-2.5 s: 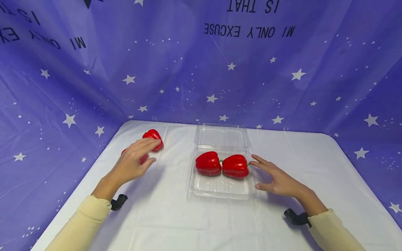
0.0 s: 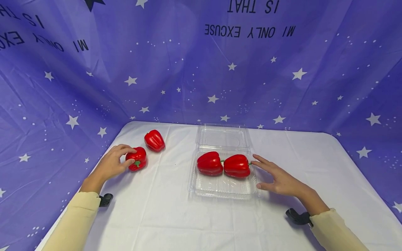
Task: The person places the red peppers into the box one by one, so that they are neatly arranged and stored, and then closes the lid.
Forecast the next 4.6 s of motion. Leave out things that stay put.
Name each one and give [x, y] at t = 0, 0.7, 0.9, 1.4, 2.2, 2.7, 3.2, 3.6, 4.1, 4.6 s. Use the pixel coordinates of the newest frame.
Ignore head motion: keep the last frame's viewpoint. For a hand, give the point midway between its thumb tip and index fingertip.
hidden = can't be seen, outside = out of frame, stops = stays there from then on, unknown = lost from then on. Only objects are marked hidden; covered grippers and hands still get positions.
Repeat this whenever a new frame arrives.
red bell pepper: [136, 159] [135, 162] [135, 162] [137, 163] [139, 166] [141, 168] [141, 169] [142, 170] [146, 169] [155, 169]
left hand: [132, 157] [132, 160] [131, 161] [132, 163] [140, 164] [141, 165] [141, 166] [141, 168] [146, 169] [155, 170]

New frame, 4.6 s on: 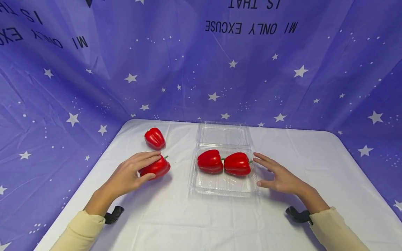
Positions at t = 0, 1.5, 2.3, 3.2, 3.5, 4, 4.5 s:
red bell pepper: [155, 167] [201, 173] [208, 176] [208, 179] stops
left hand: [156, 168] [203, 174] [211, 177] [211, 180] stops

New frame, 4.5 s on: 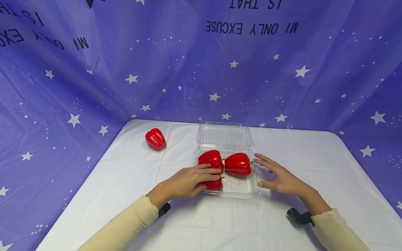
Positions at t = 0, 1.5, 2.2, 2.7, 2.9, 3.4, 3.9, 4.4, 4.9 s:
red bell pepper: [156, 139] [156, 139] [156, 139] [156, 139] [155, 139] [157, 141] [160, 144] stops
left hand: [212, 183] [195, 169] [157, 143] [149, 134] [150, 134] [151, 137] [157, 138] [159, 142] [159, 142]

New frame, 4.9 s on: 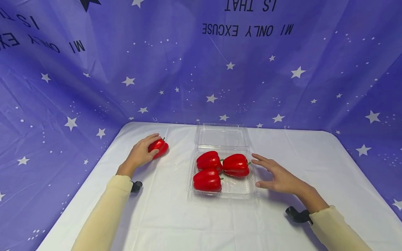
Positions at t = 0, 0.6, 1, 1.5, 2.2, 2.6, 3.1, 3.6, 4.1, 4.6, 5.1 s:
red bell pepper: [158, 149] [158, 148] [157, 149] [159, 148] [172, 151] [182, 156] [192, 162] [199, 166] [211, 170] [233, 175] [238, 179]
left hand: [157, 144] [158, 145] [157, 145] [160, 144] [173, 150] [184, 156] [195, 163] [203, 168] [215, 171] [236, 177] [244, 181]

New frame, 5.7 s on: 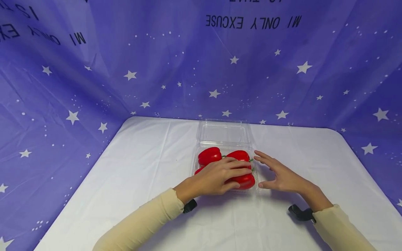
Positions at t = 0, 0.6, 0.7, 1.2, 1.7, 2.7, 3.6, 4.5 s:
left hand: [245, 180] [243, 180] [243, 179] [240, 179] [240, 178] [241, 182] [241, 182] [219, 163]

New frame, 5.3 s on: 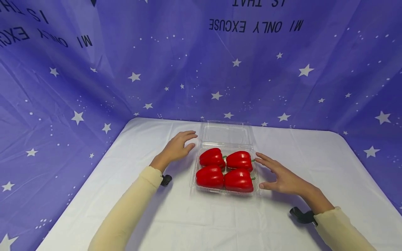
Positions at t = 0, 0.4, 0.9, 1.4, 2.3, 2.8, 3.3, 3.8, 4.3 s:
left hand: [195, 140] [189, 137] [195, 133] [199, 135] [195, 134] [194, 134] [194, 134] stops

